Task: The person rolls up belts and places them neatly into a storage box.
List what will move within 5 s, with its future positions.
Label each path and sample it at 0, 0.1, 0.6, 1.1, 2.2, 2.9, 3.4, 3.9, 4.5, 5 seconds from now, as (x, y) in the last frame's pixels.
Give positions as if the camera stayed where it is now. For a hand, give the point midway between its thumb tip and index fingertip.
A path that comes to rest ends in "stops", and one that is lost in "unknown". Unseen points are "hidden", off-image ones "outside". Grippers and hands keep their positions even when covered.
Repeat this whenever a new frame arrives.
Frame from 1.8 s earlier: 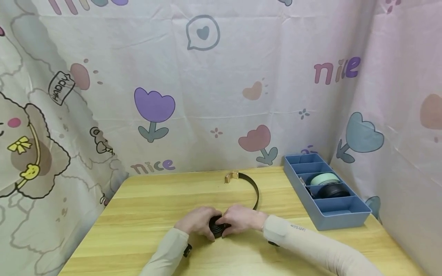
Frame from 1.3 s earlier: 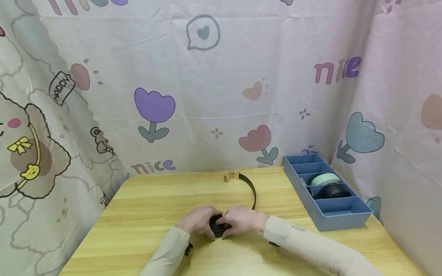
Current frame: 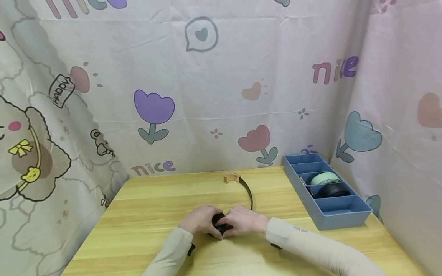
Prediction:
right hand: (216, 235) (216, 235) (216, 236) (217, 233) (217, 233) (217, 231) (217, 230) (217, 229) stops

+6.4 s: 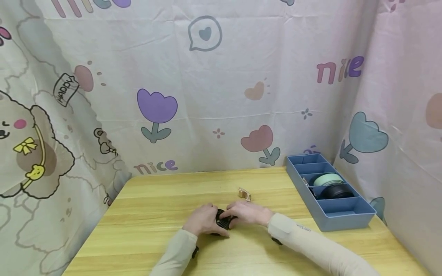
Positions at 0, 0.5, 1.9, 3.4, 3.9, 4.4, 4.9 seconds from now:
dark belt with gold buckle: (222, 220) (222, 218) (222, 215) (221, 217) (223, 211) (227, 199) (233, 198)
left hand: (218, 230) (219, 227) (220, 225) (219, 223) (218, 217) (222, 201) (227, 198)
right hand: (219, 227) (219, 224) (219, 223) (218, 224) (221, 209) (226, 190) (224, 193)

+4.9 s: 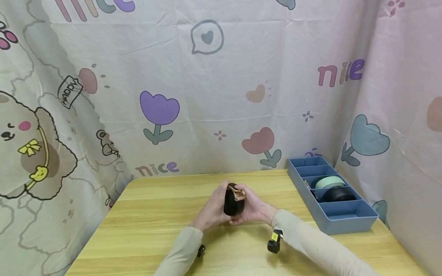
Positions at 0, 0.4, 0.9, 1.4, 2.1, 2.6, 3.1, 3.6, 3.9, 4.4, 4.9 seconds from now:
dark belt with gold buckle: (234, 200) (235, 187) (231, 192) (234, 199) (266, 190) (297, 188) (331, 193) (336, 202) (333, 206) (334, 208) (334, 210)
left hand: (228, 200) (227, 190) (226, 203) (230, 208) (260, 201) (286, 218) (307, 221) (315, 226) (317, 227) (319, 231) (305, 227)
right hand: (225, 195) (230, 186) (226, 195) (225, 203) (260, 192) (291, 186) (325, 191) (329, 202) (327, 208) (326, 211) (331, 199)

